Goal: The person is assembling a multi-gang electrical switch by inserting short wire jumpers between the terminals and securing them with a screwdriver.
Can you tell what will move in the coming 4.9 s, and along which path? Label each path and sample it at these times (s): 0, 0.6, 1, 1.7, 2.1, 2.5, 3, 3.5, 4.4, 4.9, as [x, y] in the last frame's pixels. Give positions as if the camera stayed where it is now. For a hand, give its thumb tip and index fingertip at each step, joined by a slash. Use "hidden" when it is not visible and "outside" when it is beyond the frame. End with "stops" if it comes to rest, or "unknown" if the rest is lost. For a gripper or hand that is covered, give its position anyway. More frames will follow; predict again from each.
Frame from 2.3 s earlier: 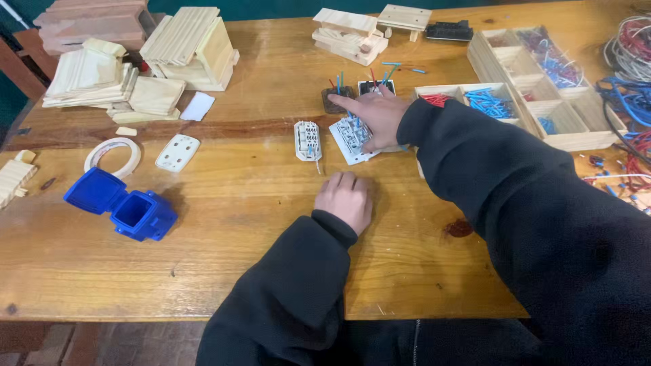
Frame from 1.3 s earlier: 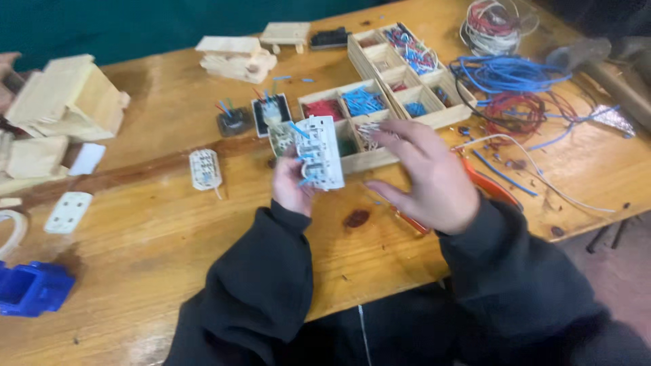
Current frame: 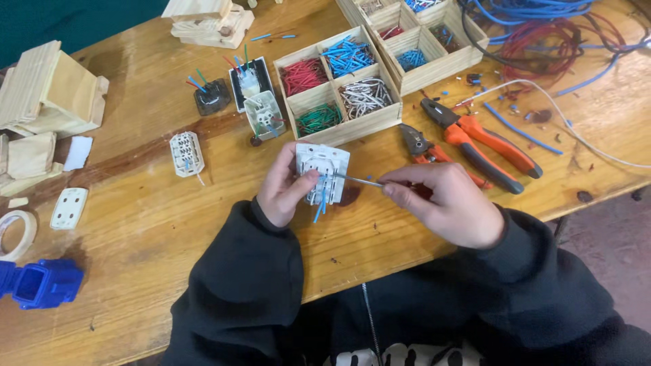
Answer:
white multi-gang switch: [321, 174] [325, 177] [326, 177] [325, 177] [324, 175] [319, 171] [318, 167] [338, 177] [330, 205] [326, 214]
orange-handled screwdriver: [389, 186] [386, 188] [389, 182] [388, 182] [391, 177] [388, 175] [395, 175] [390, 175] [379, 176] [379, 176]
short blue jumper wire: hidden hidden hidden [330, 180] [332, 186] [328, 181] [336, 181] [359, 194] [366, 187] [364, 191]
left hand: [317, 175]/[317, 148] [311, 178]/[316, 155] [318, 176]/[321, 153] [316, 166]/[319, 149] [319, 171]/[319, 154] [315, 163]/[313, 148] [320, 167]/[306, 149] [349, 188]/[331, 157] [340, 181]/[326, 172] [333, 183]/[337, 170]
right hand: [392, 187]/[382, 185] [384, 194]/[384, 177] [385, 185]/[382, 175] [383, 189]/[388, 165] [384, 184]/[388, 169] [392, 179]/[390, 170] [395, 183]/[399, 174] [363, 195]/[363, 193] [374, 198]/[375, 190] [373, 192]/[368, 188]

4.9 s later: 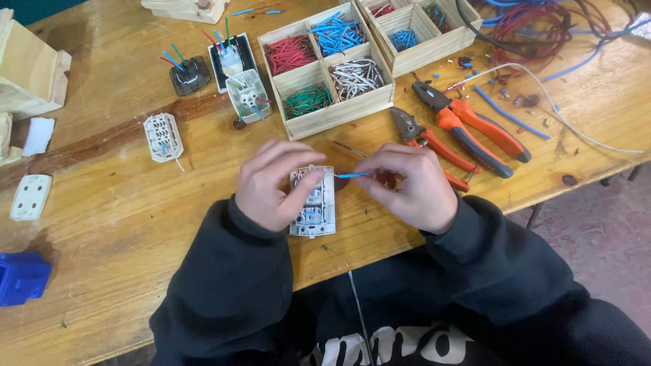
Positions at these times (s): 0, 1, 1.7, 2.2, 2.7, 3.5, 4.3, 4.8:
white multi-gang switch: [312, 201] [313, 204] [313, 204] [309, 176] [289, 148] [298, 155] stops
orange-handled screwdriver: [367, 159] [367, 159] [373, 162] [376, 163] [366, 172] [363, 177] [364, 164] [360, 166]
short blue jumper wire: [352, 176] [343, 186] [310, 153] hidden hidden hidden hidden hidden
short blue jumper wire: hidden hidden hidden hidden [286, 172] [296, 186] [293, 183] [294, 181]
left hand: [319, 168]/[323, 154] [329, 182]/[329, 186] [310, 240]/[297, 166] [300, 217]/[305, 155] [297, 182]/[278, 122] [304, 188]/[292, 136] [308, 195]/[293, 132] [307, 190]/[288, 132]
right hand: [361, 177]/[356, 173] [356, 187]/[353, 186] [319, 147]/[319, 145] [367, 170]/[366, 150] [374, 173]/[362, 167] [367, 174]/[356, 179] [356, 168]/[354, 164] [357, 168]/[352, 165]

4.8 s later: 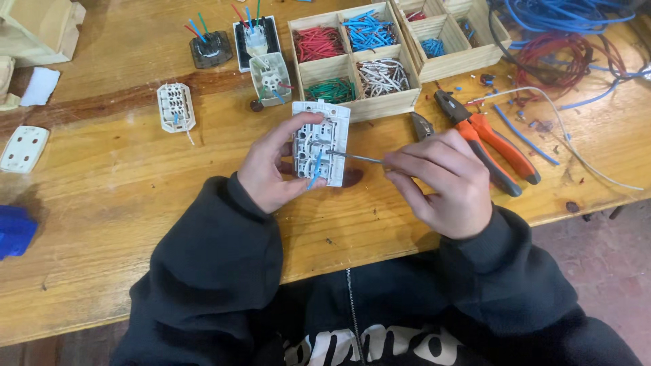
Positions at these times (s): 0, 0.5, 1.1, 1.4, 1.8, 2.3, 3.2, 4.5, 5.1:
white multi-gang switch: [320, 143] [323, 146] [322, 146] [323, 146] [321, 145] [323, 144] [337, 182] [352, 200] [352, 200]
short blue jumper wire: [316, 169] [319, 172] [320, 173] [321, 174] [320, 172] [322, 171] hidden [372, 178] [369, 176]
left hand: [327, 181]/[319, 119] [327, 184]/[320, 122] [328, 183]/[323, 121] [326, 182]/[321, 120] [327, 181]/[321, 119] [327, 182]/[321, 119] [348, 211]/[333, 153] [357, 186]/[359, 180] [346, 170]/[346, 166]
right hand: [388, 164]/[384, 160] [394, 163]/[388, 159] [392, 162]/[387, 155] [387, 168]/[388, 155] [388, 167]/[385, 159] [389, 164]/[387, 158] [397, 165]/[403, 153] [375, 182]/[377, 178] [372, 174]/[374, 174]

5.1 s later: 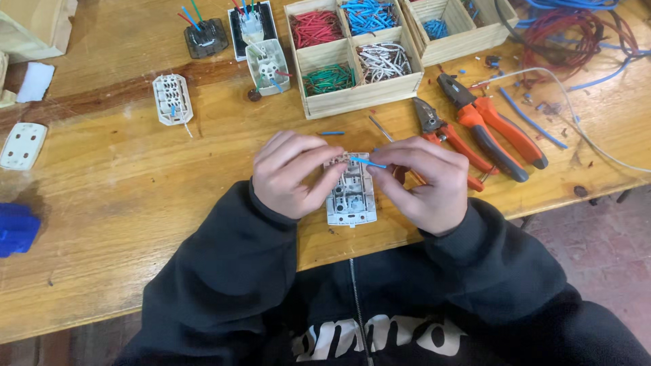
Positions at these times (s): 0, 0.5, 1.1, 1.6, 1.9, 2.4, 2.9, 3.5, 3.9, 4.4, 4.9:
white multi-gang switch: [350, 189] [350, 189] [350, 189] [350, 189] [350, 189] [350, 189] [350, 189] [350, 189] [350, 189] [352, 182] [330, 127]
orange-handled screwdriver: [394, 142] [394, 142] [394, 142] [394, 142] [394, 142] [394, 142] hidden hidden hidden [407, 156] [419, 155]
short blue jumper wire: [367, 163] [360, 164] [362, 164] [360, 169] [362, 167] [358, 155] [342, 129] [335, 130] [335, 129] [335, 129] hidden
left hand: [344, 156]/[344, 153] [340, 160]/[343, 164] [342, 161]/[348, 161] [348, 165]/[353, 163] [354, 167]/[359, 164] [345, 153]/[347, 151] [318, 137]/[311, 126] [313, 148]/[310, 141] [344, 165]/[341, 157] [356, 222]/[352, 152] [338, 165]/[337, 117]
right hand: [371, 160]/[372, 161] [369, 160]/[366, 160] [371, 162]/[371, 162] [366, 166]/[365, 168] [369, 166]/[369, 169] [370, 152]/[368, 152] [361, 125]/[357, 125] [353, 135]/[352, 132] [359, 143]/[357, 142] [408, 172]/[413, 156] [423, 169]/[426, 153]

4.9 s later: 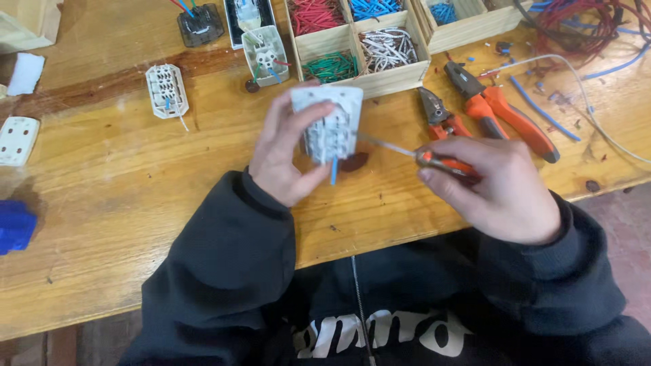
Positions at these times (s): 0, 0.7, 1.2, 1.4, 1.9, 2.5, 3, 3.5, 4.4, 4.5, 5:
orange-handled screwdriver: [422, 157] [404, 165] [408, 163] [408, 163] [401, 160] [407, 155] stops
left hand: [337, 163]/[336, 113] [333, 154]/[318, 99] [333, 157]/[325, 100] [333, 159]/[326, 103] [327, 165]/[325, 102] [333, 162]/[319, 96] stops
right hand: [426, 168]/[429, 151] [404, 174]/[414, 183] [408, 168]/[414, 186] [405, 166]/[420, 192] [396, 159]/[392, 160] [393, 164]/[393, 144] [401, 160]/[402, 151] [408, 152]/[401, 148] [405, 153]/[405, 148] stops

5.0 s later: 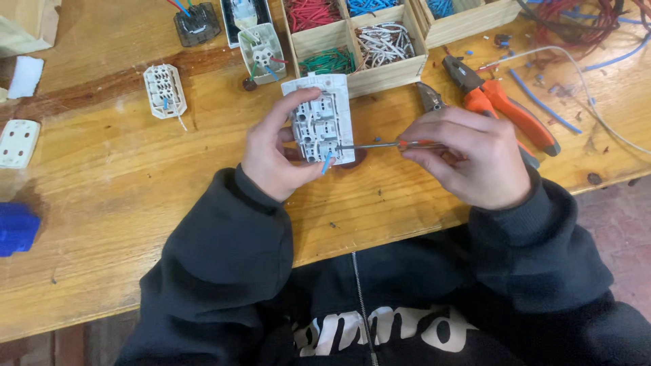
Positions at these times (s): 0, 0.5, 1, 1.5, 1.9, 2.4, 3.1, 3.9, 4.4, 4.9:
right hand: [400, 149]/[403, 143] [406, 142]/[404, 141] [410, 142]/[402, 127] [404, 144]/[407, 139] [403, 142]/[403, 134] [401, 146]/[402, 131] [402, 144]/[401, 140] [409, 149]/[402, 121] [405, 148]/[404, 142] [400, 149]/[396, 153]

